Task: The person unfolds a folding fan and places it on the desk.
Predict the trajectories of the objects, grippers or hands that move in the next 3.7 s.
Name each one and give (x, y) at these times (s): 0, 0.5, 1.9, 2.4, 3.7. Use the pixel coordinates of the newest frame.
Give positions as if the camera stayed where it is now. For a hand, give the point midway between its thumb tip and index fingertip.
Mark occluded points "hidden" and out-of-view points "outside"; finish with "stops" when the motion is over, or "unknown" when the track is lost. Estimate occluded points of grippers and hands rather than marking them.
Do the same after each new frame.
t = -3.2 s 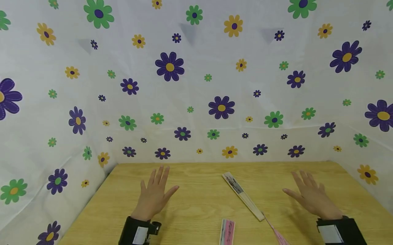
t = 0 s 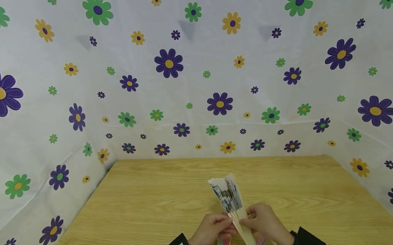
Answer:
white folding fan with red blossom painting and pink tassel: (233, 208) (234, 206) (237, 204) (238, 198) (239, 190)
left hand: (225, 215) (224, 216) (221, 217) (218, 213) (210, 207)
right hand: (232, 212) (235, 213) (245, 211) (248, 208) (254, 205)

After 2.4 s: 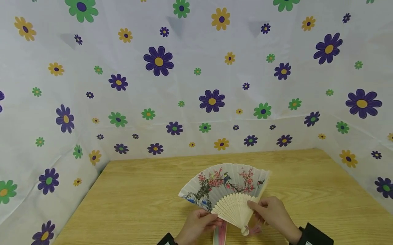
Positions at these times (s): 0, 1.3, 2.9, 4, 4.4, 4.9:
white folding fan with red blossom painting and pink tassel: (231, 195) (232, 186) (283, 175) stops
pink and white folding fan: (220, 235) (220, 235) hidden (220, 220) (222, 211) (215, 212)
left hand: (213, 210) (205, 204) (254, 182) (188, 230) (200, 237) (204, 231)

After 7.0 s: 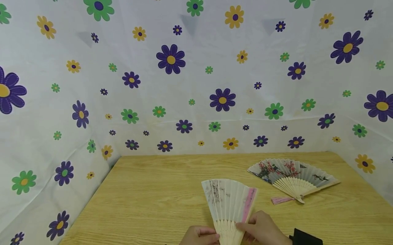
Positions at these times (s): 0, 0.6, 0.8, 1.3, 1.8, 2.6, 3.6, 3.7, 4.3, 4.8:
pink and white folding fan: (229, 214) (227, 212) (227, 211) (227, 209) (226, 206) (225, 203) (222, 197) (222, 197) (220, 193) (219, 191)
left hand: (213, 230) (212, 229) (211, 230) (211, 227) (210, 227) (205, 221) (200, 215) (200, 215) (198, 212) (196, 210)
right hand: (232, 224) (236, 222) (238, 222) (241, 219) (242, 217) (243, 212) (242, 211) (242, 211) (241, 212) (239, 209)

